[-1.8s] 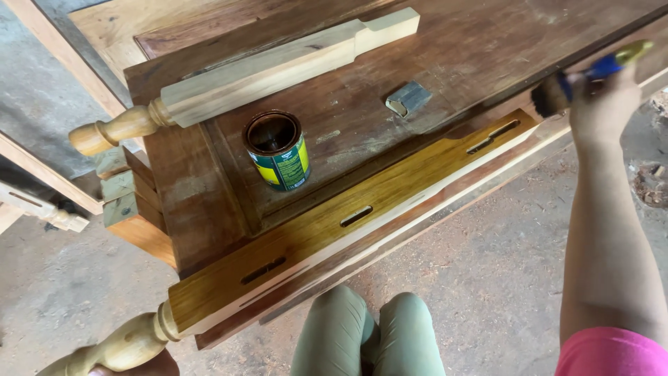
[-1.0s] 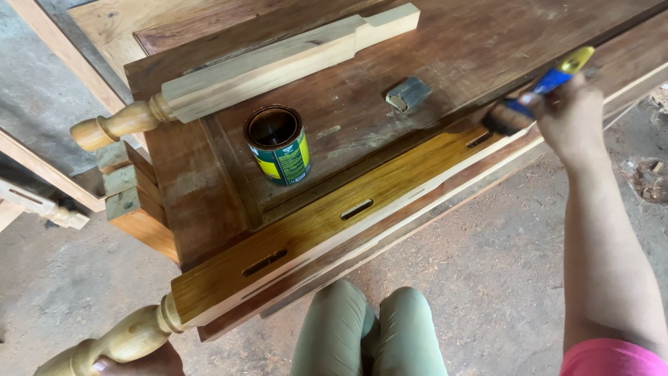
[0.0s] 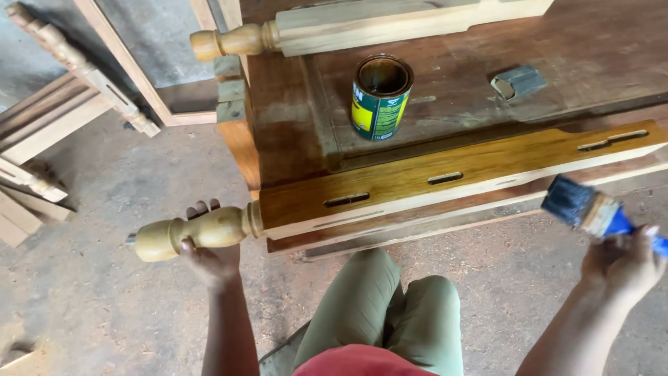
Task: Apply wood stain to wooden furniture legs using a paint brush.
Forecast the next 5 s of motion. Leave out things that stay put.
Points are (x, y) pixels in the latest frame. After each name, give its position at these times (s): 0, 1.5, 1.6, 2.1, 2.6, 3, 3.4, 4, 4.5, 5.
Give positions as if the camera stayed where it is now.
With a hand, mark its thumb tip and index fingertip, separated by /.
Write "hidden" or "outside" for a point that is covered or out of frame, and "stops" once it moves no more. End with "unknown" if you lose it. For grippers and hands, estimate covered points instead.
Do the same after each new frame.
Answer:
blue-handled paint brush: (613, 219) (348, 204) (339, 200) (338, 209) (328, 200) (322, 205) (238, 161) (206, 151) (297, 186) (337, 219)
turned wooden leg with slots: (391, 188) (412, 173) (407, 174) (394, 172) (390, 172) (388, 174) (386, 184) (383, 187) (384, 184) (387, 181)
left hand: (186, 242)/(189, 213) (190, 224)/(198, 214) (188, 225)/(198, 214) (190, 223)/(199, 211) (190, 224)/(197, 215) (190, 226)/(198, 214) (193, 231)/(198, 217) (190, 232)/(198, 215) (191, 230)/(197, 215) (192, 226)/(201, 213)
right hand: (659, 233)/(648, 226) (350, 199)/(365, 191) (336, 196)/(353, 186) (333, 207)/(345, 203) (323, 197)/(338, 190) (317, 202)/(332, 194) (220, 168)/(233, 150) (200, 159)/(207, 137) (281, 187)/(293, 180) (332, 213)/(350, 212)

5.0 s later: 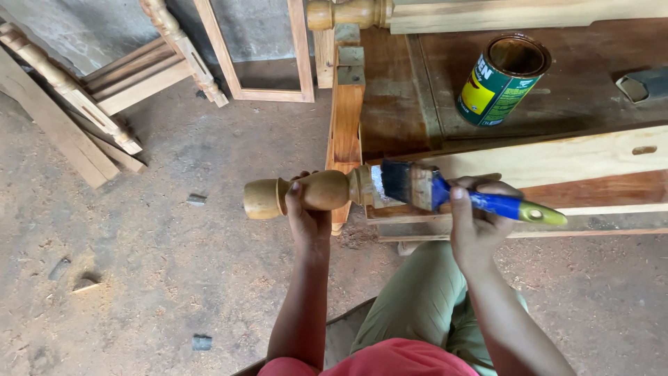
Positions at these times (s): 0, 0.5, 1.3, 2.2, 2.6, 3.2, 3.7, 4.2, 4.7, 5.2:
blue-handled paint brush: (464, 196) (462, 188) (539, 190) (620, 184) (531, 204) (468, 208) (606, 211) (495, 239) (431, 259) (432, 253)
right hand: (459, 190)/(482, 191) (457, 182)/(479, 179) (540, 182)/(564, 185) (620, 187)/(647, 192) (523, 208)/(533, 205) (471, 219)/(479, 215) (601, 210)/(623, 214) (485, 238)/(496, 242) (417, 264)/(429, 261) (446, 268)/(440, 263)

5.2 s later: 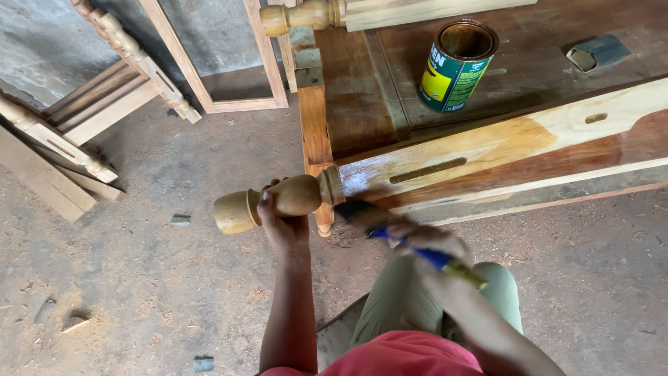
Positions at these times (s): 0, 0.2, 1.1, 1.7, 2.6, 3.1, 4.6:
blue-handled paint brush: (407, 240) (476, 211) (449, 209) (516, 187) (570, 167) (612, 149) (646, 151)
turned wooden leg with slots: (478, 148) (478, 148) (480, 148) (478, 150) (475, 152) (470, 151) (461, 157)
left hand: (265, 197)/(271, 183) (265, 196)/(269, 183) (265, 196)/(273, 181) (266, 198)/(271, 183) (265, 199)/(270, 185) (263, 197)/(269, 185) (266, 193)/(253, 180)
right hand: (421, 253)/(415, 249) (474, 214)/(483, 209) (448, 216)/(456, 211) (506, 187)/(514, 185) (571, 162)/(578, 166) (605, 143)/(625, 143) (657, 144)/(658, 147)

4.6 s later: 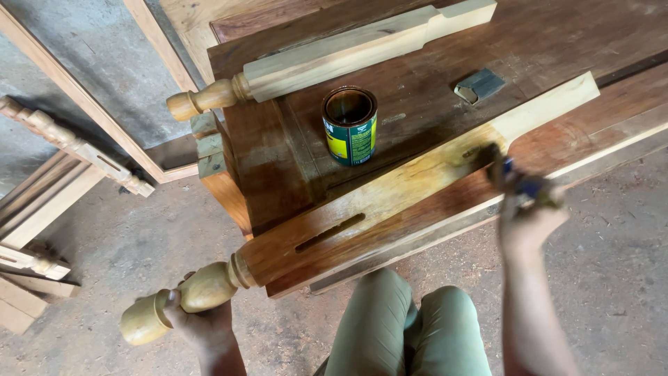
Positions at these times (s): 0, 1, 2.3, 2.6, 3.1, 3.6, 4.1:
blue-handled paint brush: (514, 178) (489, 213) (502, 180) (448, 196) (514, 143) (417, 64) (347, 86)
left hand: (173, 293)/(168, 275) (169, 294)/(166, 278) (169, 293)/(168, 276) (168, 294)/(174, 274) (167, 292)/(173, 272) (169, 294)/(183, 273) (170, 294)/(185, 275)
right hand: (520, 171)/(521, 173) (476, 205)/(492, 207) (503, 166)/(512, 172) (436, 185)/(445, 194) (517, 130)/(526, 138) (398, 60)/(418, 59) (336, 103)/(352, 94)

